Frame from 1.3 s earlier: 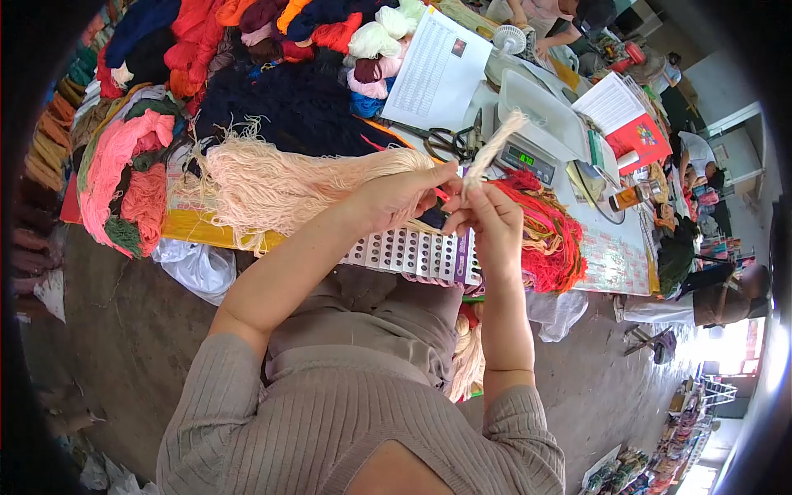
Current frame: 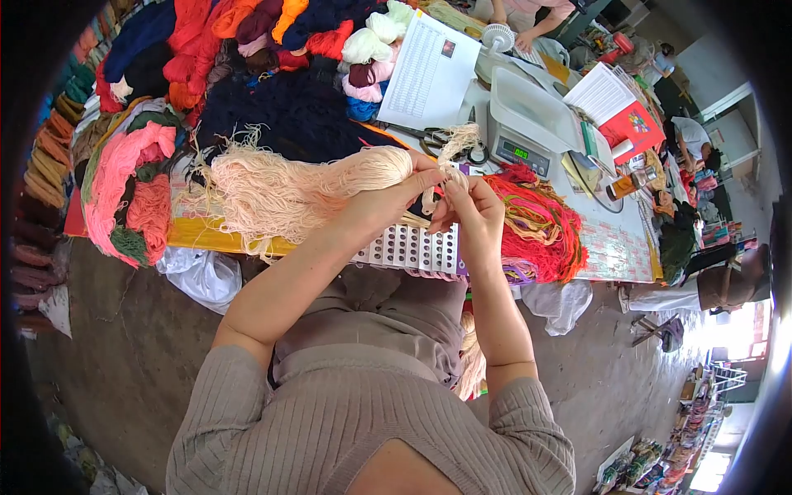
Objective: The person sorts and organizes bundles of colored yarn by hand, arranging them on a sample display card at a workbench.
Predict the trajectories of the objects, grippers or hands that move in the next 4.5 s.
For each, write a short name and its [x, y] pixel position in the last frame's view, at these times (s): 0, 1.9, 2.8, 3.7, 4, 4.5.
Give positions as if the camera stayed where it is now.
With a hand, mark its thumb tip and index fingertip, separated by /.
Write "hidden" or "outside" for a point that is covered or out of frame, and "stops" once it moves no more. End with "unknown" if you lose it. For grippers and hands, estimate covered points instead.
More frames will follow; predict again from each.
large peach yarn hank: [303, 192] [244, 181] [226, 200] [278, 206] [247, 188] [279, 98]
small peach yarn bunch: hidden [583, 89] [530, 124] stops
left hand: [439, 174]/[440, 178] [199, 136]/[218, 133] [281, 156]/[288, 164] [366, 222]/[371, 209] [269, 138]/[272, 154] [262, 36]/[307, 28]
right hand: [454, 184]/[446, 191] [643, 39]/[633, 33] [450, 215]/[450, 208] [430, 225]/[438, 209] [431, 225]/[438, 207] [445, 217]/[446, 206]

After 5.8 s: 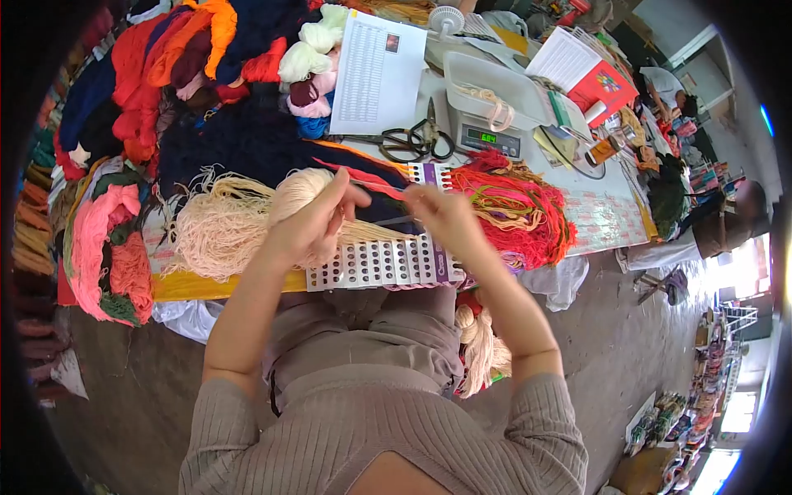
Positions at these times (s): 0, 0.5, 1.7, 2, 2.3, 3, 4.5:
large peach yarn hank: [254, 220] [214, 225] [207, 260] [212, 263] [217, 256] [191, 274] [213, 263]
small peach yarn bunch: [493, 106] [487, 101] [335, 246] [327, 243] [318, 240] [295, 232] hidden
left hand: [340, 174]/[364, 202] [239, 176]/[297, 186] [250, 190]/[304, 179] [284, 218]/[341, 190] [269, 195]/[338, 183] [215, 196]/[257, 180] [269, 208]/[334, 184]
right hand: [413, 204]/[410, 194] [476, 126]/[477, 131] [371, 224]/[365, 204] [315, 248]/[312, 236] [341, 234]/[346, 233] [347, 238]/[337, 227] [330, 243]/[332, 235]

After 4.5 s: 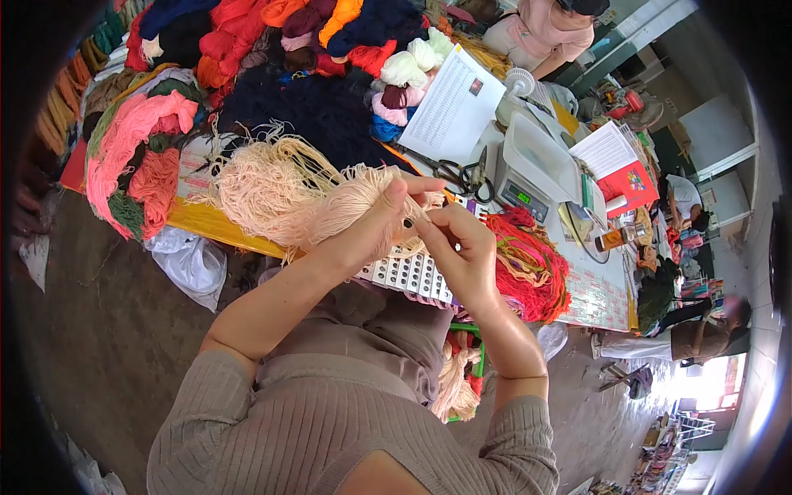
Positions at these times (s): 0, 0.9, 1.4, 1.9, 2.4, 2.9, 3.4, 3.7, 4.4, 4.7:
large peach yarn hank: [303, 200] [323, 187] [273, 145] [170, 139] [276, 179] [284, 169] [328, 181] [332, 200] [331, 194] [317, 185]
small peach yarn bunch: hidden hidden [511, 198] [575, 307] [601, 118] [560, 156] [556, 168] stops
left hand: [392, 177]/[442, 184] [362, 198]/[375, 192] [180, 36]/[183, 48] [91, 63]/[114, 45] [243, 105]/[272, 107] [254, 128]/[298, 135] [402, 189]/[420, 213] [425, 215]/[442, 230] [386, 187]/[414, 206] [344, 161]/[385, 181]
right hand: [420, 228]/[422, 223] [427, 232]/[421, 246] [602, 230]/[593, 237] [650, 287]/[645, 290] [720, 115]/[710, 112] [608, 135]/[602, 132] [488, 234]/[486, 226] [407, 247]/[406, 240] [436, 249]/[427, 244] [540, 224]/[540, 218]

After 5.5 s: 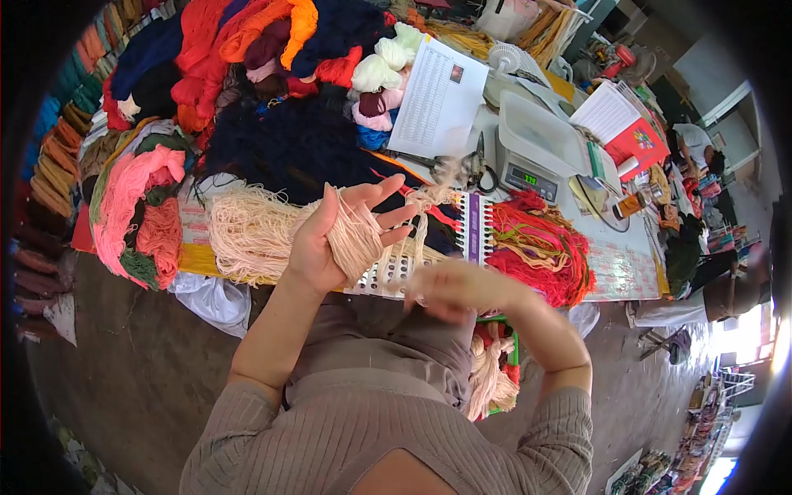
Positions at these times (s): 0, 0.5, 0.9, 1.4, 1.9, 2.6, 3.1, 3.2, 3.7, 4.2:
large peach yarn hank: [282, 235] [266, 253] [260, 256] [251, 250] [255, 249] [263, 247] [260, 245] [255, 243] [254, 209] [165, 181]
small peach yarn bunch: [427, 210] [391, 234] [385, 210] [382, 210] [384, 208] [393, 205] [392, 204] [393, 208] hidden hidden
small peach yarn bunch: hidden hidden hidden hidden hidden hidden hidden hidden [502, 203] [596, 232]
left hand: [323, 186]/[377, 186] [315, 200]/[376, 208] [348, 228]/[400, 221] [302, 200]/[361, 197] [325, 211]/[374, 208] [323, 203]/[373, 201] [315, 201]/[363, 202] [311, 199]/[355, 212] [131, 153]/[133, 168] [80, 122]/[98, 95]
right hand: [420, 279]/[415, 293] [402, 285]/[399, 280] [366, 265]/[369, 253] [386, 237]/[379, 247] [370, 244]/[368, 251] [382, 240]/[375, 243] [373, 249]/[371, 254] [368, 263]/[369, 268] [619, 223]/[615, 220] [671, 174]/[662, 169]

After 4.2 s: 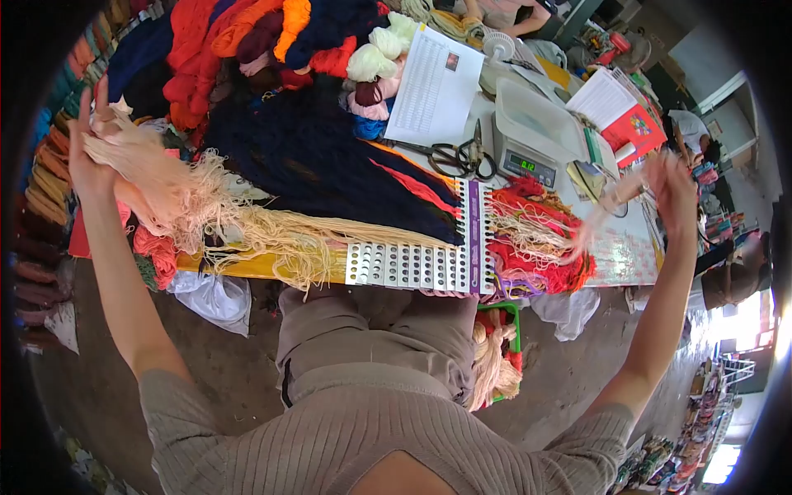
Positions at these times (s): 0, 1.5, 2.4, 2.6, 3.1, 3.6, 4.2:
large peach yarn hank: [161, 179] [219, 219] [199, 154] [284, 206] [296, 231] [302, 229] [293, 219]
small peach yarn bunch: [596, 217] [527, 124] stops
left hand: [72, 126]/[89, 96] [297, 235]/[293, 233] [160, 94]/[204, 83] [360, 192]/[393, 209] [394, 205]/[429, 220] [395, 208]/[427, 219] [321, 174]/[342, 215]
right hand: [670, 159]/[661, 154] [421, 244]/[417, 240] [430, 237]/[425, 237] [421, 240]/[415, 237] [403, 242]/[399, 243] [400, 244]/[399, 246] [479, 197]/[476, 192]

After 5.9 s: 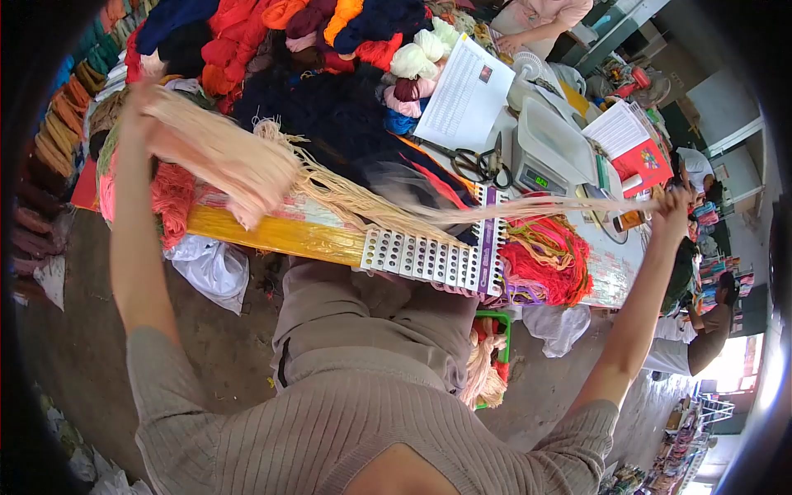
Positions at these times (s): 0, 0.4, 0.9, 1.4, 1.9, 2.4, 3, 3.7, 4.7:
large peach yarn hank: [223, 155] [200, 163] [242, 187] [242, 203] [256, 205] [258, 201] [255, 193] [254, 194] [266, 215]
small peach yarn bunch: [520, 208] [539, 259] [494, 266] [489, 265] [481, 263] [473, 261] [454, 255] [354, 220] [366, 233]
left hand: [148, 86]/[160, 72] [252, 130]/[267, 132] [319, 165]/[326, 170] [333, 218]/[342, 228] [366, 235]/[368, 234] [347, 229]/[345, 229] [324, 209]/[339, 199] [303, 198]/[316, 205] [342, 235]/[348, 221]
right hand: [683, 185]/[677, 187] [486, 209]/[486, 201] [391, 240]/[391, 237] [384, 235]/[384, 232] [381, 237]/[383, 236] [381, 240]/[387, 230] [380, 237]/[386, 231] [373, 240]/[377, 234] [369, 244]/[382, 232]

